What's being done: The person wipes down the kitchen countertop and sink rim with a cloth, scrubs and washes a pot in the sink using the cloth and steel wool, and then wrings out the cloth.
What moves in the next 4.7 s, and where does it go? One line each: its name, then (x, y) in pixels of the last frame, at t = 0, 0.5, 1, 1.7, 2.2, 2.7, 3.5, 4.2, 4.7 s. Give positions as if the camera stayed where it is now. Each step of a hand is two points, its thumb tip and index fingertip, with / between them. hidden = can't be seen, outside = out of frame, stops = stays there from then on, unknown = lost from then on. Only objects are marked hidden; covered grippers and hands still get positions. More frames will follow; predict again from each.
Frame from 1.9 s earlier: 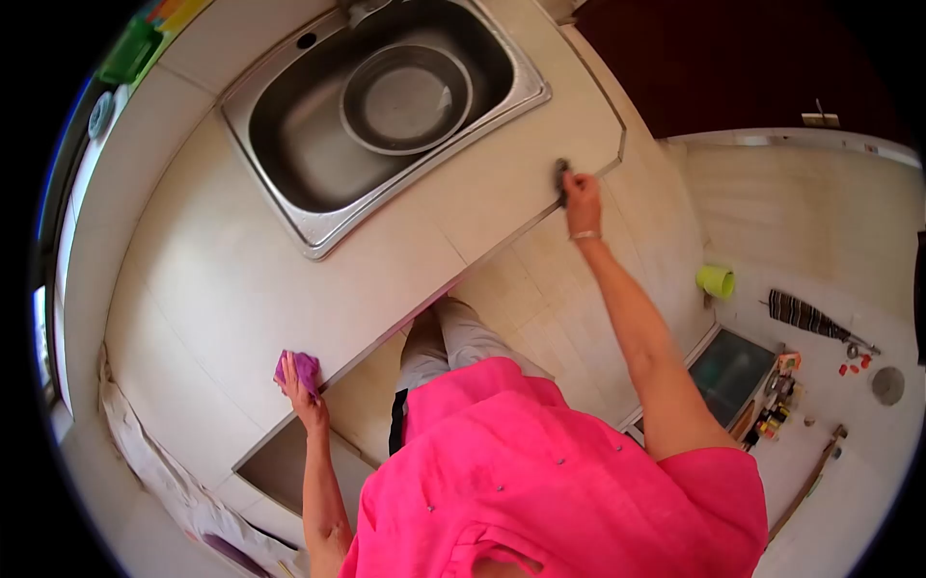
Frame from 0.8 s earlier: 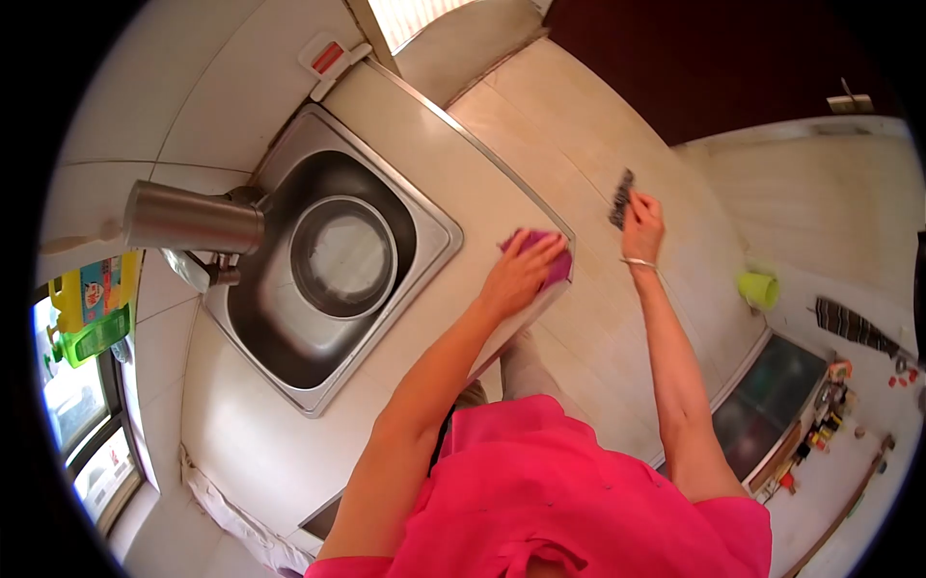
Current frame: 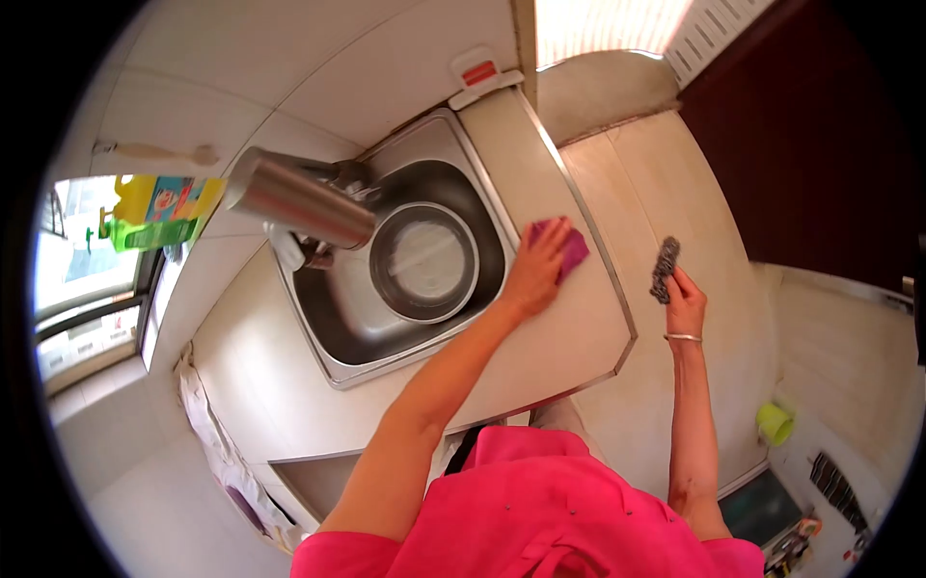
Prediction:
purple cloth: (558, 247) (537, 269) (537, 269) (472, 125) (465, 177) (439, 156) (468, 210) (422, 130) (462, 214)
dark steel wool scrubber: (664, 270) (481, 183) (455, 162) (422, 136) (422, 136) (407, 196) (418, 143) (415, 205) (418, 150)
left hand: (557, 271)/(566, 245) (445, 302)/(441, 283) (390, 327)/(389, 314) (406, 322)/(408, 312) (428, 204)/(430, 179) (416, 217)/(423, 201) (430, 162)/(436, 148) (421, 226)/(426, 210) (429, 170)/(432, 153)
right hand: (667, 278)/(665, 265) (487, 190)/(486, 174) (477, 189)/(460, 167) (480, 138)/(471, 117) (484, 187)/(473, 166) (461, 162)/(445, 146) (487, 221)/(471, 205) (436, 137)/(427, 122) (475, 220)/(463, 207)

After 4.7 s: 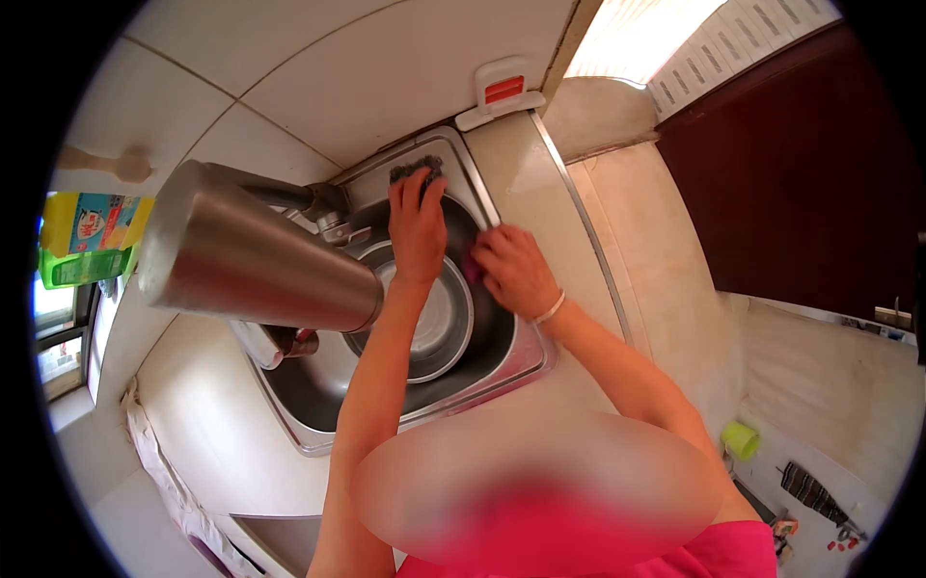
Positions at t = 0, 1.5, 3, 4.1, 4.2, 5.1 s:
purple cloth: (476, 263) (508, 392) (205, 370) (259, 209) (239, 201) (146, 165)
dark steel wool scrubber: (415, 172) (440, 151) stops
left hand: (434, 202)/(443, 180) (351, 386)/(349, 363) (260, 404)/(248, 390) stops
right hand: (491, 271)/(479, 254) (541, 391)/(533, 369) (229, 353)/(216, 349) (279, 207)/(292, 194) (250, 167)/(272, 146) (196, 155)/(208, 115)

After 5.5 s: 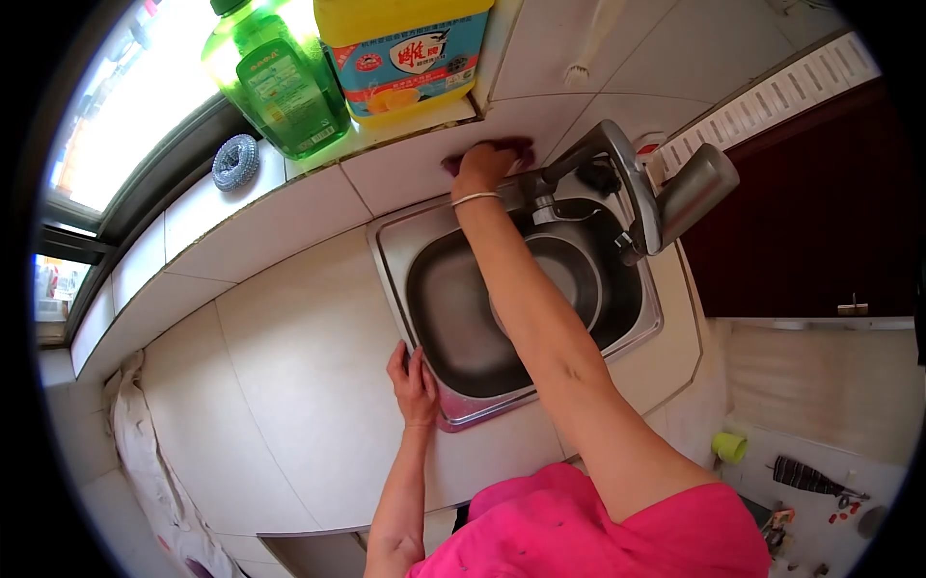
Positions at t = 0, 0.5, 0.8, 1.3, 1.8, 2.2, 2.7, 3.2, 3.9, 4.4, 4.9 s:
purple cloth: (492, 153) (396, 199) (510, 166) (507, 173) (351, 228) (395, 172) (457, 286) (562, 320) (537, 305) (539, 299) (552, 311)
right hand: (488, 140)/(507, 134) (401, 191)/(410, 181) (508, 163)/(508, 158) (504, 178)/(512, 173) (360, 218)/(357, 207) (403, 160)/(390, 155) (484, 244)/(455, 249) (596, 288)/(586, 297) (553, 301)/(542, 288) (539, 308)/(546, 306) (541, 284)/(546, 280)

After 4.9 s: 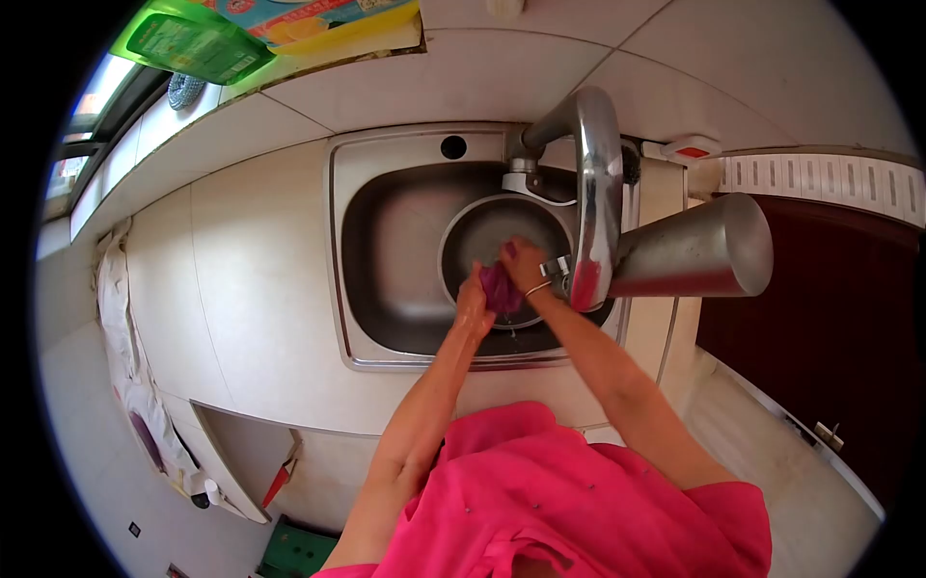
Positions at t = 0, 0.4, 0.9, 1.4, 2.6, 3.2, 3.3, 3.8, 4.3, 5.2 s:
purple cloth: (499, 288) (479, 285) (470, 268) (487, 262) (488, 268) (487, 278) (472, 276) (487, 263) (502, 286) (484, 276)
left hand: (480, 262)/(495, 265) (464, 259)/(481, 265) (473, 254)/(489, 261) (451, 256)/(465, 271) (457, 254)/(467, 266) (475, 249)/(490, 255) (462, 251)/(476, 260) (479, 253)/(497, 262) (487, 259)/(502, 266) (470, 255)/(483, 256)
right hand: (503, 252)/(512, 249) (474, 286)/(475, 272) (470, 279)/(473, 279) (502, 269)/(509, 258) (502, 263)/(515, 249) (491, 266)/(481, 250) (472, 304)/(464, 275) (493, 262)/(494, 250) (511, 244)/(515, 232) (488, 260)/(483, 249)

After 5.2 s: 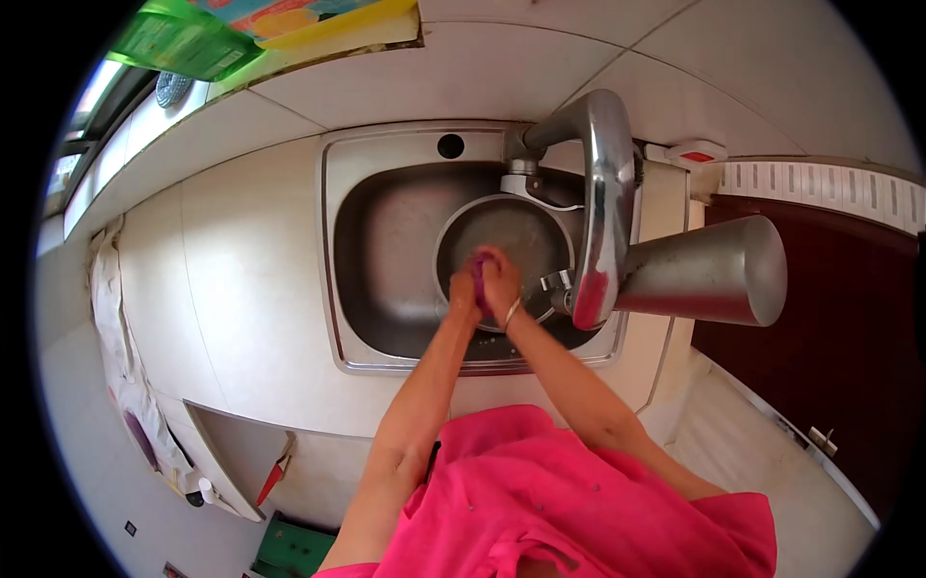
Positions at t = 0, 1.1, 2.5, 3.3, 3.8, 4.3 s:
purple cloth: (480, 279) (481, 253) (499, 263) (491, 278) (474, 279) (488, 253)
left hand: (466, 256)/(479, 257) (462, 257)/(458, 263) (466, 245)/(477, 252) (481, 249)/(495, 252) (463, 241)/(478, 258) (448, 252)/(459, 258)
right hand: (484, 263)/(480, 251) (493, 265)/(501, 251) (524, 267)/(531, 256) (498, 246)/(497, 243) (475, 277)/(474, 257) (519, 254)/(525, 236)

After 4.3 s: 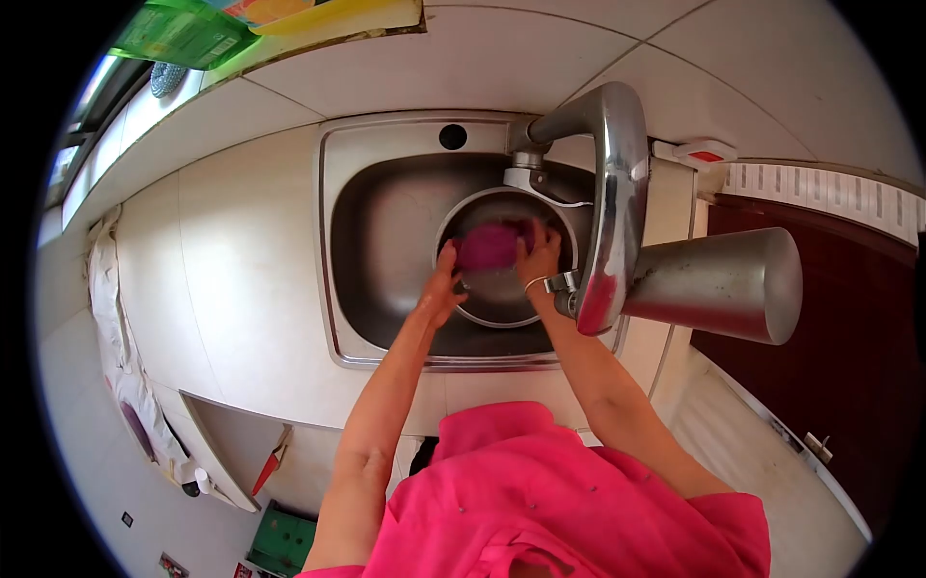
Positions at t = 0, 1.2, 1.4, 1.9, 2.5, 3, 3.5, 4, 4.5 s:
purple cloth: (489, 247) (467, 281) (481, 262) (487, 241) (490, 270) (479, 262) (478, 257) (509, 268) (457, 305)
left hand: (448, 246)/(459, 252) (462, 249)/(477, 256) (468, 243)/(490, 254) (439, 247)/(444, 242) (480, 246)/(493, 252) (467, 243)/(482, 251) (464, 256)/(478, 252) (495, 272)/(503, 291) (427, 286)/(435, 287)
right hand: (521, 248)/(527, 231) (471, 288)/(469, 262) (485, 263)/(481, 243) (521, 234)/(526, 215) (490, 235)/(500, 231) (487, 268)/(483, 253) (474, 273)/(467, 262) (521, 247)/(512, 258) (554, 262)/(563, 248)

